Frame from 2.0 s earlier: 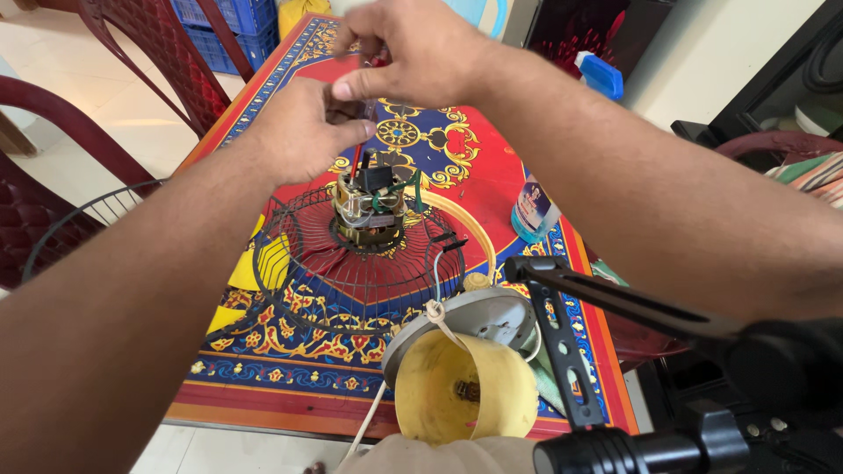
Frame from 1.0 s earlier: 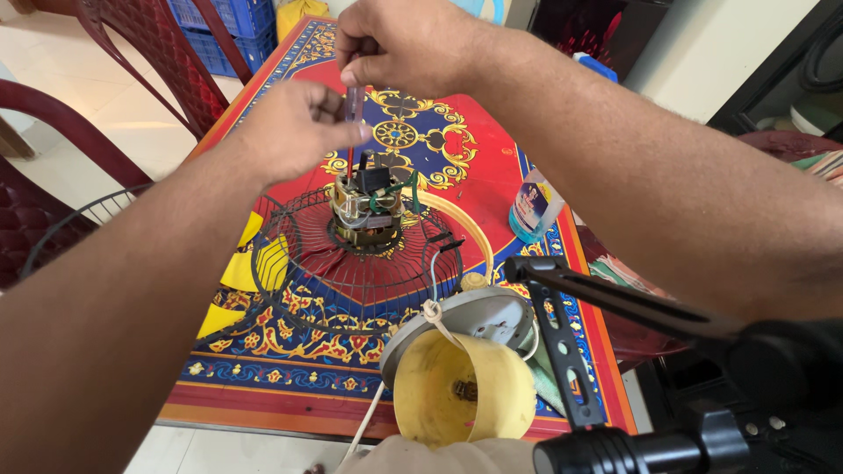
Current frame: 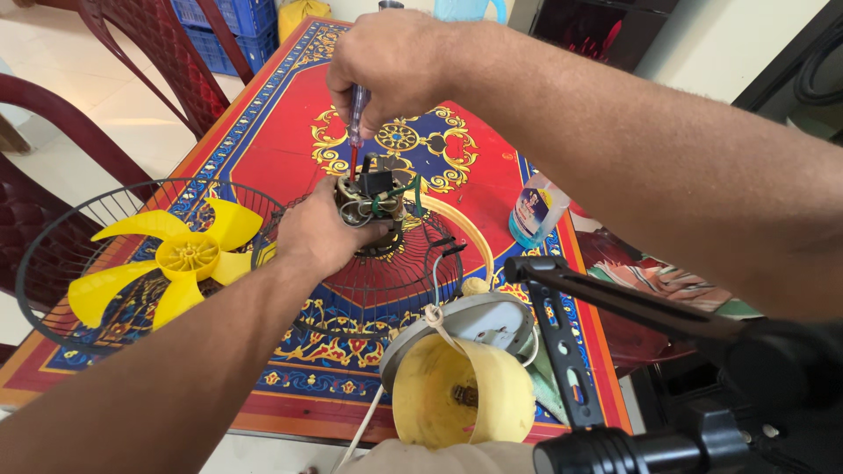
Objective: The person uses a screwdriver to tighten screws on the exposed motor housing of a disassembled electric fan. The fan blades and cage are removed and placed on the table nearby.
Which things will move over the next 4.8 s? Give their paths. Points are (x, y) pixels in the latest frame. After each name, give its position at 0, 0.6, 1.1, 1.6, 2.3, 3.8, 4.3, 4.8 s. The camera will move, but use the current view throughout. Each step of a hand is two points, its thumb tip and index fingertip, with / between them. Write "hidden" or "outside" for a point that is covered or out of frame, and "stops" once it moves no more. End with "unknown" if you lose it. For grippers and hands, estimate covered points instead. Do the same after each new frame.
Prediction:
screwdriver with clear handle and red shaft: (357, 121) (363, 129) (361, 137) (356, 133) (352, 134) (353, 151) (350, 162) (350, 164)
left hand: (387, 233)/(346, 190) (386, 233)/(347, 191) (385, 233)/(345, 185) (351, 171)/(349, 164) (349, 168)/(349, 166) (352, 202)/(347, 180) (351, 202)/(350, 183) (351, 211)/(348, 183)
right hand: (371, 136)/(356, 110) (365, 123)/(381, 108) (353, 133)/(371, 106) (353, 127)/(348, 103) (348, 131)/(347, 105) (368, 148)/(358, 140) (363, 154)/(355, 135) (359, 154)/(358, 134)

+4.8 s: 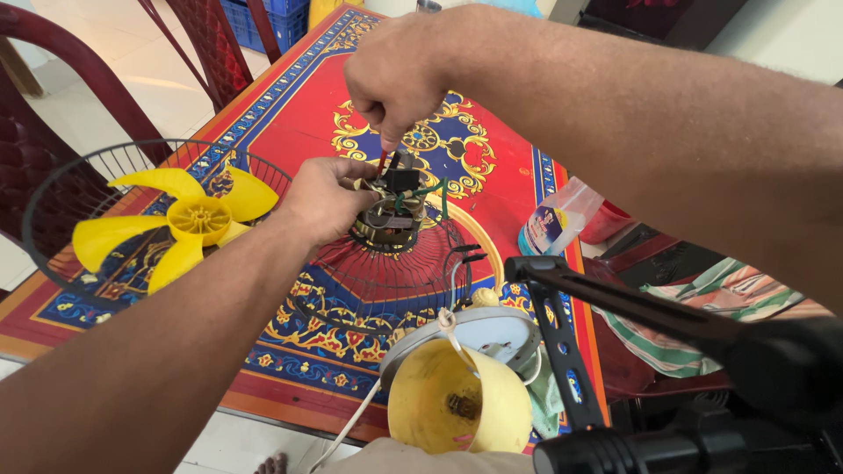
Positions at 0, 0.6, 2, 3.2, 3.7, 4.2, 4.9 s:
right hand: (394, 145)/(395, 125) (397, 141)/(387, 124) (393, 139)/(406, 125) (391, 140)/(414, 129) (389, 139)/(411, 130) (400, 146)/(391, 132) (393, 151)/(404, 136)

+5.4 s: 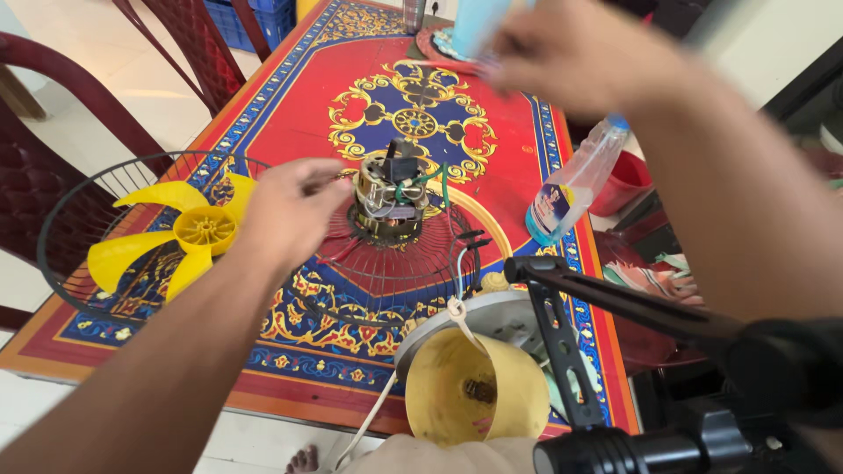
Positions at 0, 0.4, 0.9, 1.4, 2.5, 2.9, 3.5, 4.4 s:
screwdriver with clear handle and red shaft: (468, 67) (579, 271) (540, 268) (541, 282) (541, 282) (541, 282) hidden hidden
fan body with exposed motor, rear cage and grey base: (391, 211) (391, 211) (402, 211) (391, 214) (408, 211) (408, 211) (407, 214) (423, 197)
pale green cloth: (569, 379) (569, 379) (569, 379) hidden (516, 266) (513, 222) (539, 246) hidden
left hand: (344, 185)/(340, 169) (291, 291)/(268, 292) (308, 257)/(314, 264) (320, 257)/(327, 272) (422, 309)/(425, 253) (393, 287)/(380, 235) (301, 252)/(307, 263) (338, 201)/(342, 207)
right hand: (499, 95)/(488, 72) (564, 279)/(564, 254) (536, 278)/(532, 255) (545, 322)/(536, 321) (478, 269)/(469, 257) (487, 216)/(482, 199) (559, 250)/(551, 241) (534, 329)/(539, 294)

